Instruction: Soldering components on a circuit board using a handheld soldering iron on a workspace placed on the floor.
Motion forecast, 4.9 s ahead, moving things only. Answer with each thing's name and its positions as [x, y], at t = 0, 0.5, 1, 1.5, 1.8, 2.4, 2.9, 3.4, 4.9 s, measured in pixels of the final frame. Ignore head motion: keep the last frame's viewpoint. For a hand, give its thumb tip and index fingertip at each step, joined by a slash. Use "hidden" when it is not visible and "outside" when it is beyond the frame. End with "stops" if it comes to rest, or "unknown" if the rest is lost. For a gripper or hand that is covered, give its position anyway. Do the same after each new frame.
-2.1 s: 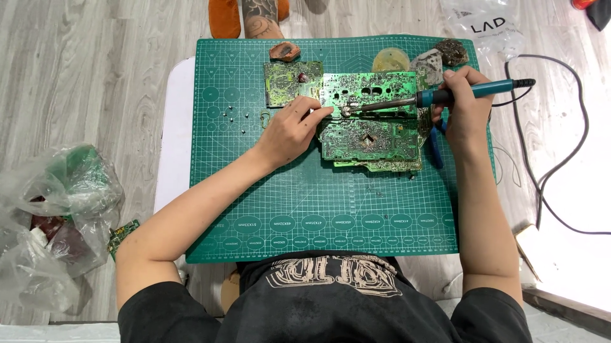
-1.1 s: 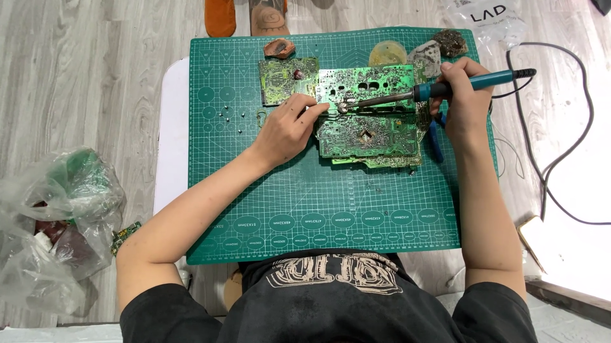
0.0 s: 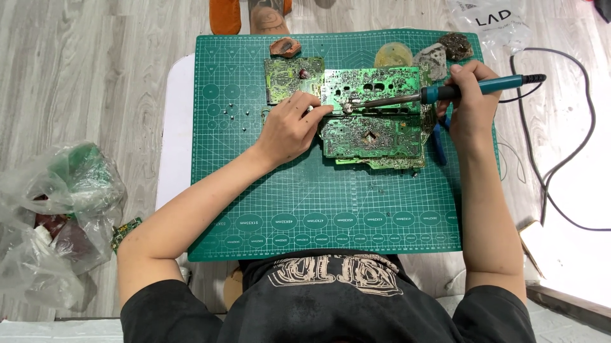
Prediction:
teal-handled soldering iron: [430, 94] [428, 96] [425, 109] [423, 112] [428, 108] stops
right hand: [456, 67]/[457, 85] [452, 72]/[455, 87] [440, 99]/[447, 79] [438, 109]/[447, 102] [443, 101]/[454, 93] [441, 102]/[454, 99] [443, 102]/[455, 99] [442, 102]/[454, 101] [446, 105]/[458, 105]

